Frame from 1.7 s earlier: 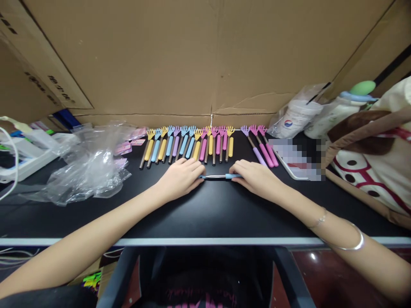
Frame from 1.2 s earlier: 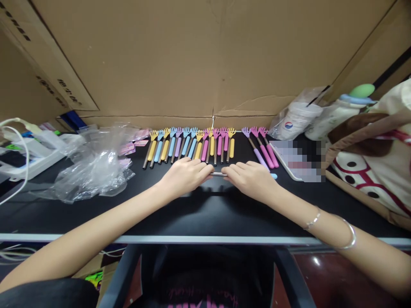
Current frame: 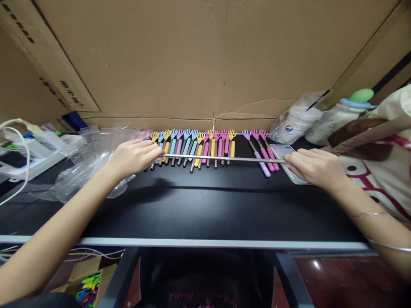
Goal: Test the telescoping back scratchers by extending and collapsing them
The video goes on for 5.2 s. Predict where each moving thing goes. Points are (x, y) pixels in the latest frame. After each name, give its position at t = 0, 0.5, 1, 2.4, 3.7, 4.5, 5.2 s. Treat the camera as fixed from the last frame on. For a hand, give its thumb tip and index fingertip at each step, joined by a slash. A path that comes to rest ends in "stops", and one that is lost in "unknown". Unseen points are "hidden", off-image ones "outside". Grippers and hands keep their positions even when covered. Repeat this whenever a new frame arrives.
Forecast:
light blue telescoping back scratcher: (226, 159) (229, 155) (229, 148) (227, 153) (224, 146) (221, 148) (219, 148)
left hand: (162, 156)/(155, 157) (154, 154)/(148, 151) (131, 146)/(128, 146) (142, 152)/(146, 146) (123, 134)/(118, 134) (133, 140)/(126, 136) (137, 142)/(127, 135)
right hand: (283, 163)/(288, 163) (296, 158)/(297, 156) (316, 155)/(321, 151) (306, 157)/(303, 154) (328, 147)/(340, 146) (313, 147)/(317, 146) (311, 150)/(315, 144)

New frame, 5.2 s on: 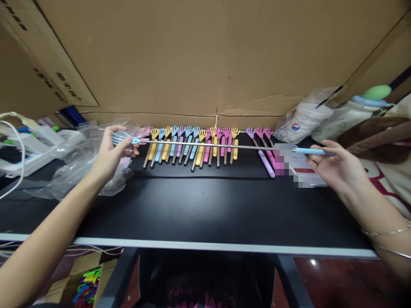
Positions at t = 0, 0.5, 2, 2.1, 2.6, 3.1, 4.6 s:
light blue telescoping back scratcher: (222, 146) (224, 148) (236, 171) (238, 168) (234, 168) (227, 173) (233, 153)
left hand: (136, 139)/(126, 131) (150, 146)/(141, 137) (199, 176)/(199, 167) (202, 173)/(202, 164) (199, 171)/(198, 161) (204, 174)/(203, 165) (135, 148)/(127, 150)
right hand: (321, 150)/(324, 144) (308, 151)/(307, 144) (265, 170)/(254, 167) (265, 169)/(254, 166) (258, 171)/(253, 166) (230, 174)/(226, 171) (318, 156)/(325, 158)

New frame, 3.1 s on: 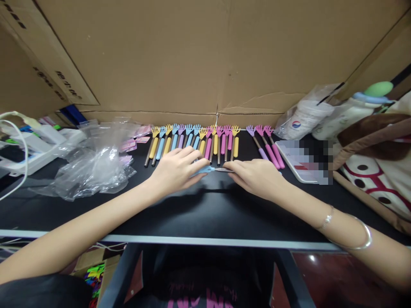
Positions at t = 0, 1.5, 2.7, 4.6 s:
light blue telescoping back scratcher: (228, 170) (233, 151) (229, 155) (227, 154)
left hand: (205, 171)/(203, 163) (136, 146)/(128, 148) (167, 153)/(157, 154) (135, 149)/(125, 153)
right hand: (231, 171)/(227, 168) (318, 154)/(325, 156) (284, 160)/(294, 163) unknown

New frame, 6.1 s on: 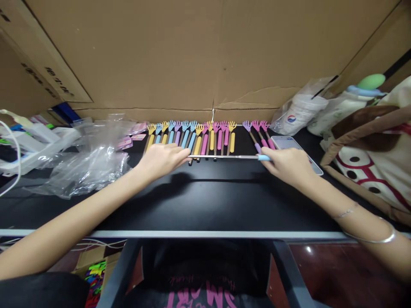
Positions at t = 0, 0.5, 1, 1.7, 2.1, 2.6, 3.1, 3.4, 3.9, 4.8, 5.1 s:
light blue telescoping back scratcher: (228, 157) (228, 168) (232, 159) (227, 146) (229, 147) (233, 147) (233, 150) stops
left hand: (188, 156)/(178, 157) (211, 170)/(201, 169) (197, 159)/(187, 160) (139, 142)/(128, 144) (127, 144)/(116, 147) (130, 146)/(123, 144) (131, 148)/(121, 148) (129, 144)/(122, 144) (126, 143)/(121, 143) (149, 145)/(145, 144) (150, 146)/(148, 146)
right hand: (263, 157)/(266, 157) (235, 167)/(238, 168) (248, 159)/(252, 161) (301, 146)/(311, 151) (321, 152)/(329, 155) (323, 147)/(336, 154) (331, 144)/(343, 149) (330, 144)/(340, 151) (326, 146)/(338, 152) (303, 148)/(312, 153) (302, 151)/(311, 154)

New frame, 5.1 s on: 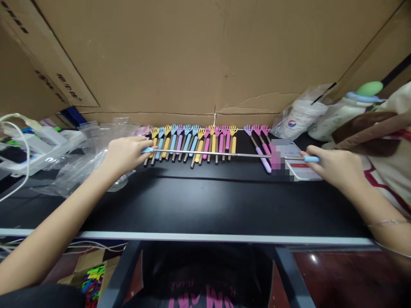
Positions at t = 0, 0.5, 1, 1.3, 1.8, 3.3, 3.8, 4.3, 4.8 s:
light blue telescoping back scratcher: (232, 155) (233, 155) (231, 153) (230, 151) (228, 156) (231, 166) (228, 163) (228, 170) (230, 165)
left hand: (153, 150)/(151, 149) (149, 144)/(151, 147) (141, 140)/(144, 144) (139, 139)/(142, 144) (144, 141)/(147, 145) (198, 165)/(194, 160) (205, 166)/(203, 161) (212, 169)/(209, 166) (203, 164)/(200, 163)

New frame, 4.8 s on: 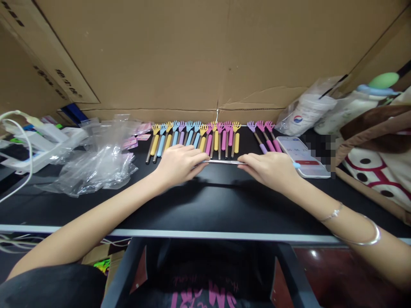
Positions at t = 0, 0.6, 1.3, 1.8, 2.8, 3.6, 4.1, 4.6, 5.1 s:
light blue telescoping back scratcher: (234, 163) (239, 157) (244, 163) (250, 155) (223, 147) (222, 145) (224, 149) (227, 150) (232, 163)
left hand: (207, 162)/(203, 161) (199, 158)/(195, 157) (207, 164)/(202, 163) (196, 156)/(190, 153) (126, 143)/(126, 141) (119, 139)/(115, 137) (142, 145)/(137, 142) (155, 147)/(150, 146) (199, 163)/(192, 162)
right hand: (239, 164)/(244, 163) (257, 159)/(257, 157) (246, 165)/(246, 162) (264, 158)/(262, 155) (308, 153)/(308, 150) (330, 154)/(333, 155) (309, 155)/(311, 153) (307, 158)/(308, 157) (268, 170)/(271, 167)

